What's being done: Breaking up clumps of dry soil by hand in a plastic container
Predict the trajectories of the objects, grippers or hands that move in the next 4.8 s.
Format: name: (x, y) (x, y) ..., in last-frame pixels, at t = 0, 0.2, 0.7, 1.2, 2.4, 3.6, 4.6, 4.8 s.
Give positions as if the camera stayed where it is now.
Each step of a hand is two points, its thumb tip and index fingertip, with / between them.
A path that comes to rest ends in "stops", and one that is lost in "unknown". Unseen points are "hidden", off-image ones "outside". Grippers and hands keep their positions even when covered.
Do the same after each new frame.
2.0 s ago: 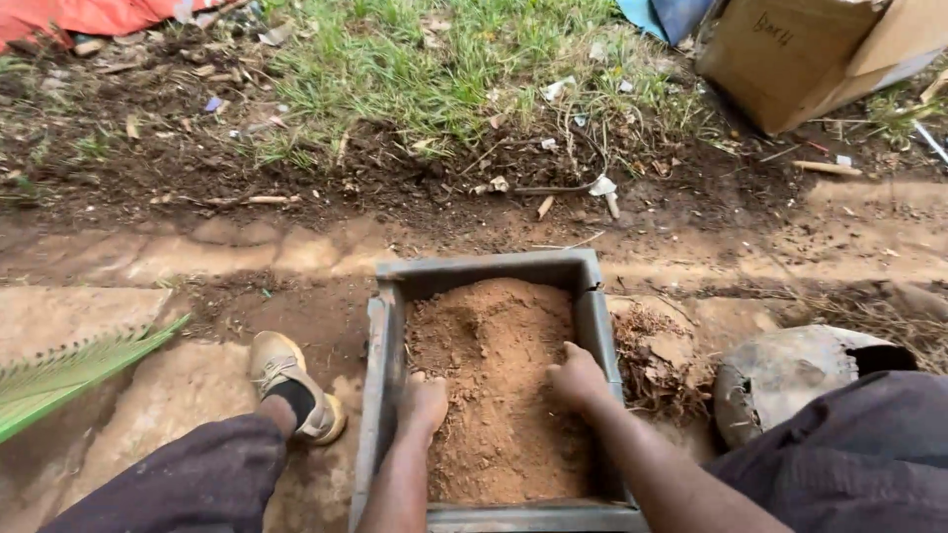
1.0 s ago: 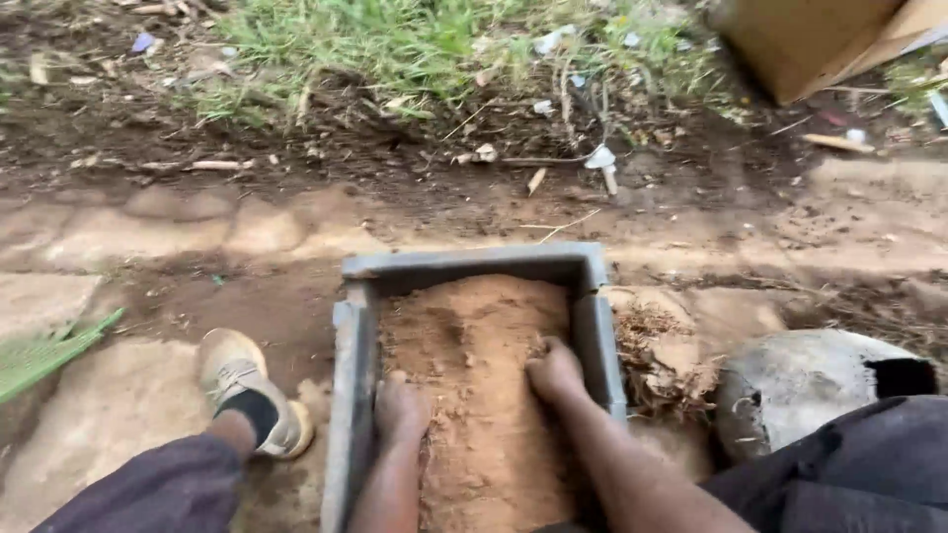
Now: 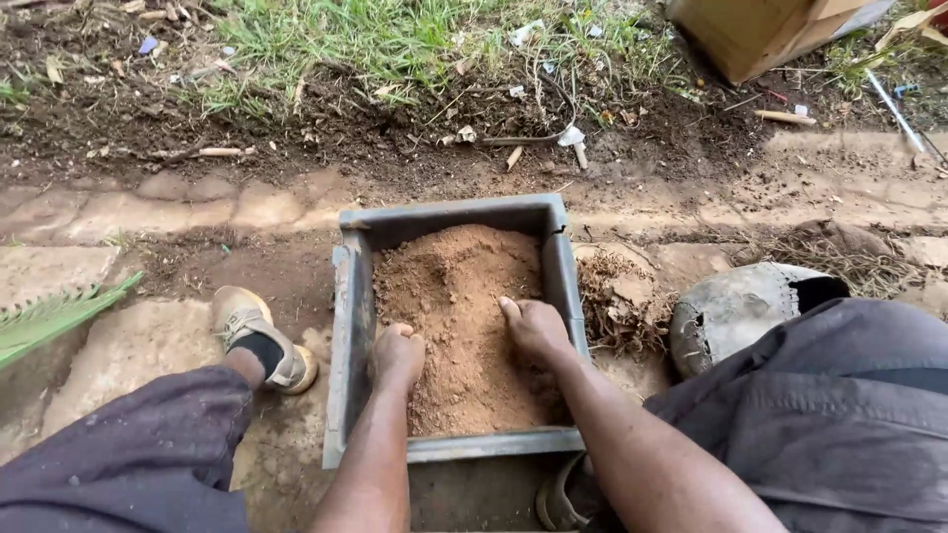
left hand: (417, 345)/(415, 339) (406, 359)/(406, 356) (403, 371)/(403, 374) (408, 380)/(398, 383) (405, 260)/(402, 263) (413, 320)/(406, 338) (438, 373)/(426, 360) (426, 364)/(417, 358)
right hand: (504, 312)/(512, 332) (520, 347)/(530, 351) (518, 349)/(521, 359) (508, 345)/(496, 344) (500, 316)/(525, 294) (493, 337)/(489, 326) (492, 361)/(489, 338) (509, 403)/(508, 389)

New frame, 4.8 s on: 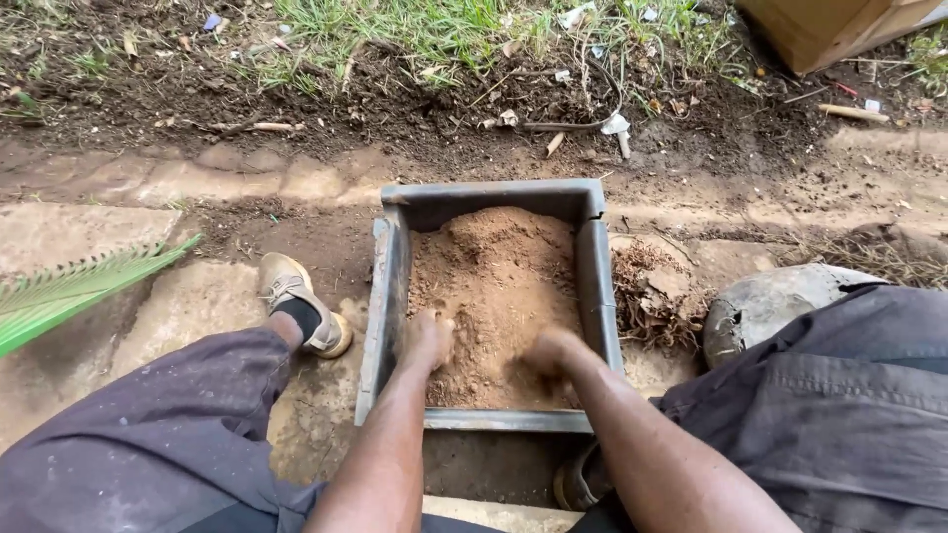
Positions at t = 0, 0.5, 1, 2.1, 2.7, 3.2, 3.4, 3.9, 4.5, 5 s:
dry reddish-brown soil: (493, 308) (493, 308) (494, 306) (480, 311) (491, 305) (489, 293) (489, 273) (493, 316) (499, 315) (488, 311)
left hand: (450, 331)/(443, 326) (476, 337)/(466, 327) (457, 341)/(448, 344) (458, 281)/(463, 294) (435, 353)/(427, 354) (432, 365)/(432, 370) (443, 346)/(444, 351) (443, 346)/(429, 351) (460, 391)/(446, 391) (471, 353)/(459, 356)
right hand: (529, 373)/(529, 360) (496, 327)/(506, 334) (483, 390)/(500, 388) (494, 299)/(502, 293) (545, 347)/(556, 352) (525, 346)/(537, 355) (531, 327)/(531, 338) (554, 361)/(555, 356) (515, 382)/(541, 385) (515, 320)/(530, 322)

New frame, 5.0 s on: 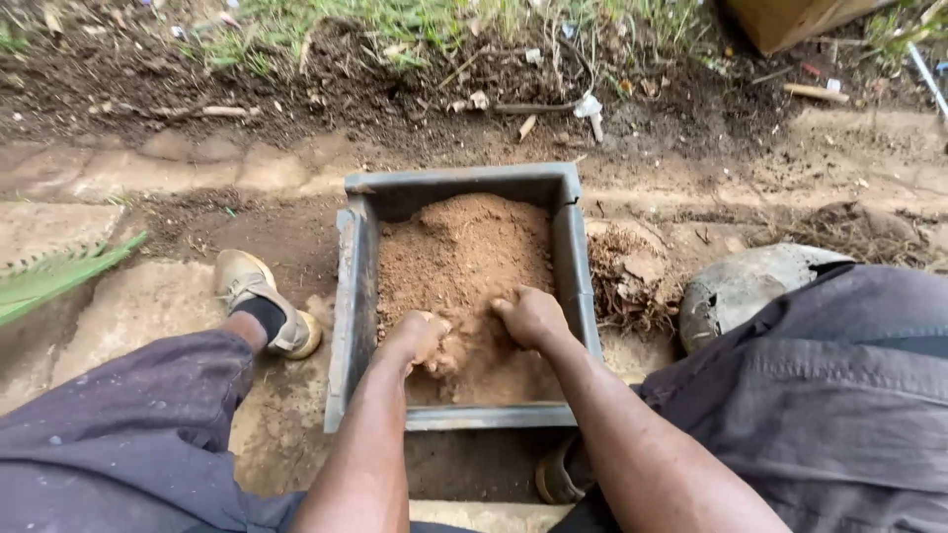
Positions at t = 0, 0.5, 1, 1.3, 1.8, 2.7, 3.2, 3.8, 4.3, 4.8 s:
left hand: (452, 339)/(439, 343) (448, 322)/(444, 298) (446, 304)/(454, 294) (442, 286)/(453, 281) (423, 307)/(430, 321) (451, 332)/(450, 327) (453, 323)/(454, 321) (453, 328)/(450, 324) (448, 305)/(454, 300) (433, 341)/(420, 333)
right hand: (495, 304)/(511, 306) (489, 317)/(504, 316) (502, 308)/(506, 325) (494, 305)/(504, 321) (497, 349)/(511, 331) (508, 300)/(506, 321) (518, 337)/(533, 312) (521, 314)/(519, 313) (519, 306)/(518, 327) (488, 363)/(494, 358)

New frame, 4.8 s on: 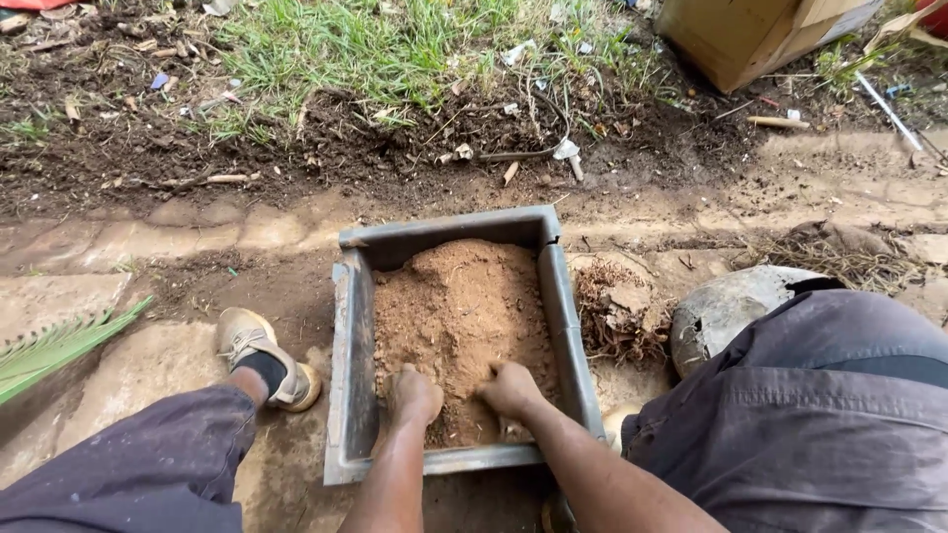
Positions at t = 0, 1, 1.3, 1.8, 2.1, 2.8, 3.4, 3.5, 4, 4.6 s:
dry reddish-brown soil: (462, 343) (468, 339) (465, 348) (455, 346) (447, 343) (457, 336) (458, 343) (457, 346) (461, 349) (452, 362)
left hand: (427, 384)/(413, 376) (472, 363)/(442, 326) (465, 381)/(440, 335) (439, 383)/(392, 371) (438, 356)/(426, 349) (435, 338)/(431, 323) (425, 328)/(427, 308) (422, 344)/(431, 313) (431, 350)/(438, 334) (456, 356)/(439, 332)
right hand: (480, 403)/(486, 397) (476, 316)/(490, 303) (465, 276)/(490, 230) (480, 393)/(499, 389) (470, 326)/(484, 313) (490, 338)/(487, 335) (484, 342)/(507, 309) (485, 346)/(511, 304) (493, 298)/(515, 279) (477, 336)/(507, 293)

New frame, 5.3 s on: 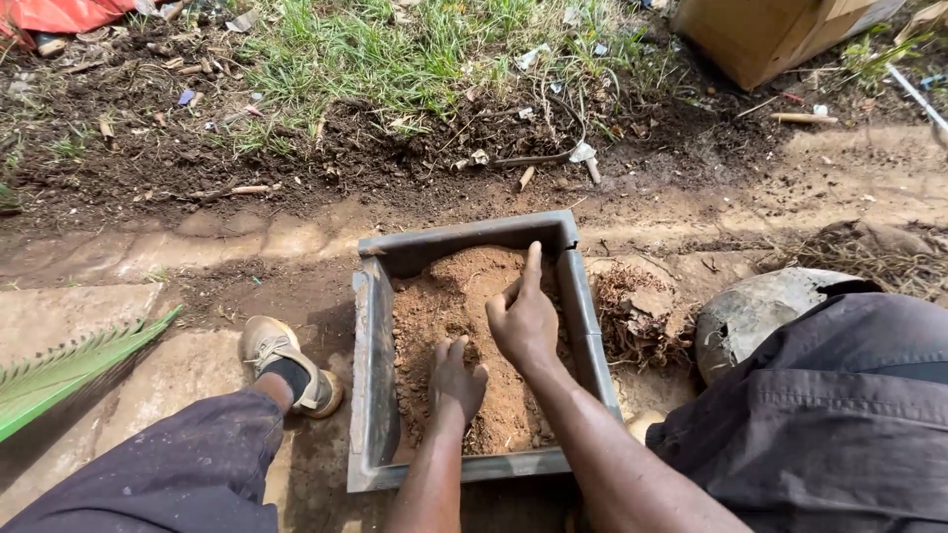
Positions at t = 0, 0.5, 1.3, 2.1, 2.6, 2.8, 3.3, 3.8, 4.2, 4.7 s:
dry reddish-brown soil: (477, 352) (481, 328) (478, 353) (486, 362) stops
left hand: (480, 370)/(464, 342) (445, 345)/(450, 326) (465, 336)/(458, 317) (460, 266)/(455, 218) (445, 185)/(448, 120) outside (352, 106)/(319, 16) (370, 115)/outside outside (233, 131)/outside
right hand: (507, 302)/(541, 248) (493, 356)/(497, 330) (479, 357)/(486, 353) (521, 287)/(534, 253) (520, 179)/(549, 114) outside (678, 131)/(683, 72) (646, 103)/(662, 37) outside (766, 111)/outside

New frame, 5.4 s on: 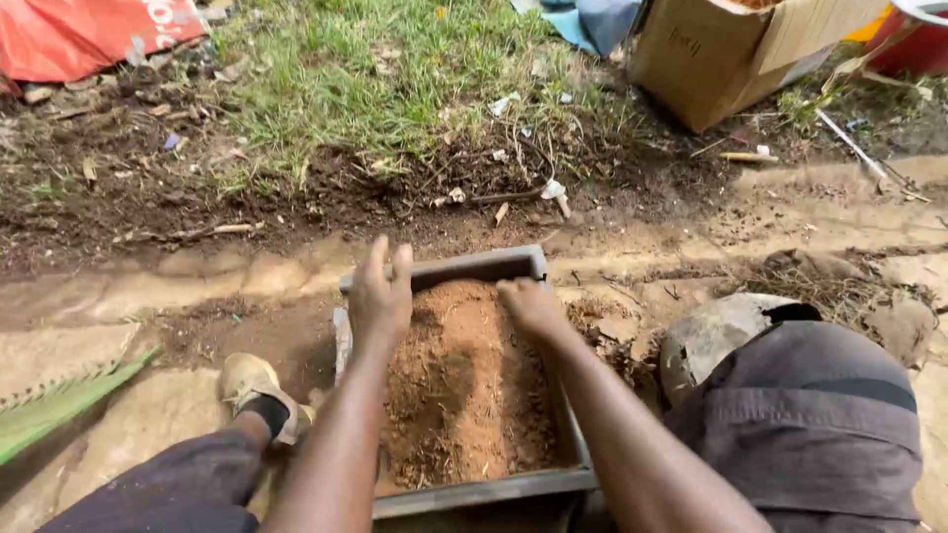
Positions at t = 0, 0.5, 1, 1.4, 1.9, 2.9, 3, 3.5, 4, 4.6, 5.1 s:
dry reddish-brown soil: (465, 382) (458, 375) (451, 374) (455, 381) (455, 381) (455, 381) (455, 381) (455, 381) (459, 367) (446, 369) (445, 375)
left hand: (407, 251)/(384, 242) (419, 462)/(416, 459) (425, 385)/(422, 383) (370, 166)/(419, 89) (144, 87)/outside (374, 210)/(354, 249) (368, 190)/(352, 233) (378, 371)/(365, 393) (433, 447)/(427, 457) (435, 393)/(412, 387) (428, 410)/(417, 405)
right hand: (500, 293)/(506, 299) (491, 441)/(506, 444) (472, 368)/(476, 354) (465, 177)/(426, 69) (691, 71)/(687, 9) (493, 206)/(498, 254) (495, 185)/(495, 232) (496, 360)/(501, 380) (486, 440)/(505, 441) (492, 382)/(495, 366) (521, 433)/(525, 430)

